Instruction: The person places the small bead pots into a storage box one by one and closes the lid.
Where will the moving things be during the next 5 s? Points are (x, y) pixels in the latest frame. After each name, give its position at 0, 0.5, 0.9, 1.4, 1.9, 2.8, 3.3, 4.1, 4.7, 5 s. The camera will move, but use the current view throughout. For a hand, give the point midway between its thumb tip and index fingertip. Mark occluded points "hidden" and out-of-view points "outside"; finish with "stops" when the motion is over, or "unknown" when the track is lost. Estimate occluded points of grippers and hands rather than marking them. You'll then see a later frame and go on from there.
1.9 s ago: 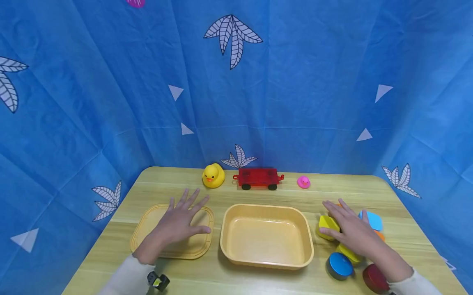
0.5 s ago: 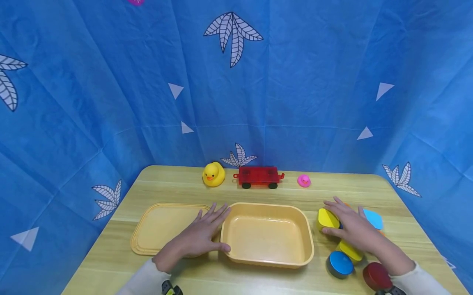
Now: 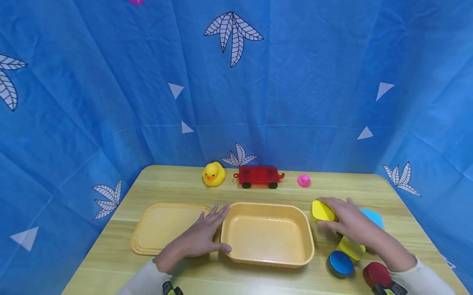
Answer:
yellow square bead pot: (321, 212) (304, 211) (287, 215) (265, 219) (247, 222) (238, 222) stops
right hand: (316, 210) (300, 209) (282, 213) (262, 217) (245, 221) (236, 220) (244, 218) (269, 213) (294, 209) (310, 204)

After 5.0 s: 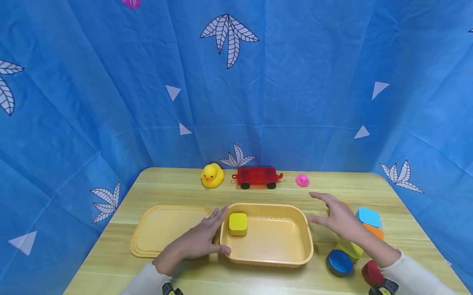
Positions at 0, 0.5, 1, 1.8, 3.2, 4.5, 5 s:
orange square bead pot: (346, 206) (346, 206) (338, 209) (335, 205) (288, 212) (257, 225) (258, 226)
right hand: (308, 204) (327, 203) (332, 205) (329, 203) (281, 210) (257, 223) (257, 222)

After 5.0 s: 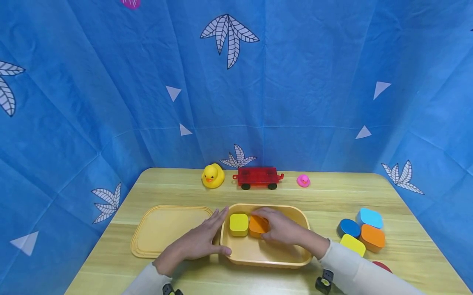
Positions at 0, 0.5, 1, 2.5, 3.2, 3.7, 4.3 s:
light blue square bead pot: (370, 219) (370, 219) (370, 219) (370, 219) (370, 219) (370, 214) (362, 205)
right hand: (257, 223) (265, 219) (280, 214) (353, 206) (360, 210) (361, 209) (352, 197)

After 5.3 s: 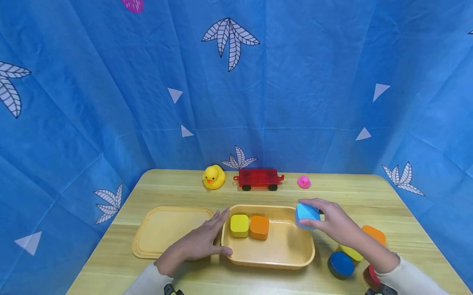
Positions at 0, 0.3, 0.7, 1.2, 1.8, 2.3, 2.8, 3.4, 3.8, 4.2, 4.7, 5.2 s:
light blue square bead pot: (307, 216) (295, 219) (283, 225) (276, 227) stops
blue round bead pot: (341, 265) (341, 265) (341, 265) (341, 265) (341, 265) (341, 265) (341, 265) (341, 265) (341, 265) (341, 265) (342, 264) (335, 249)
right hand: (299, 210) (287, 214) (276, 221) (269, 223) (267, 223) (277, 218) (293, 216) (319, 234) (330, 248) (333, 260) (333, 262) (328, 247)

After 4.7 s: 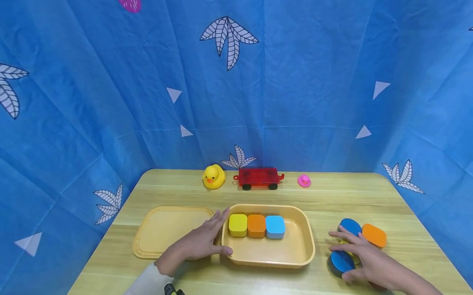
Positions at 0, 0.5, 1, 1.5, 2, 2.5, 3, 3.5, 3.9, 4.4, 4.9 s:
blue round bead pot: (341, 263) (335, 248) (321, 227) (303, 218) (295, 224) stops
right hand: (333, 260) (328, 246) (316, 224) (299, 215) (290, 221) (288, 225) (291, 222) (312, 214) (338, 218) (346, 225) (349, 226)

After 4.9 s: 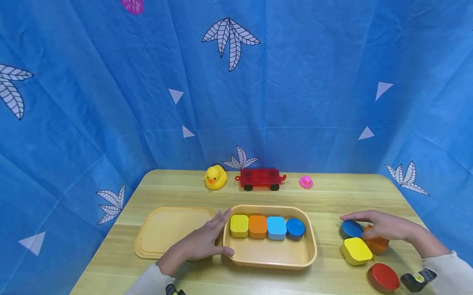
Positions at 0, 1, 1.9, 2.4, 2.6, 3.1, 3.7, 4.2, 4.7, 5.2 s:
blue round bead pot: (352, 230) (351, 231) (343, 222) (327, 217) (317, 217) (283, 228) (253, 236) (241, 240) (239, 244) (238, 245)
right hand: (351, 228) (348, 228) (341, 219) (324, 213) (315, 213) (281, 225) (251, 233) (241, 240) (239, 243) (245, 239)

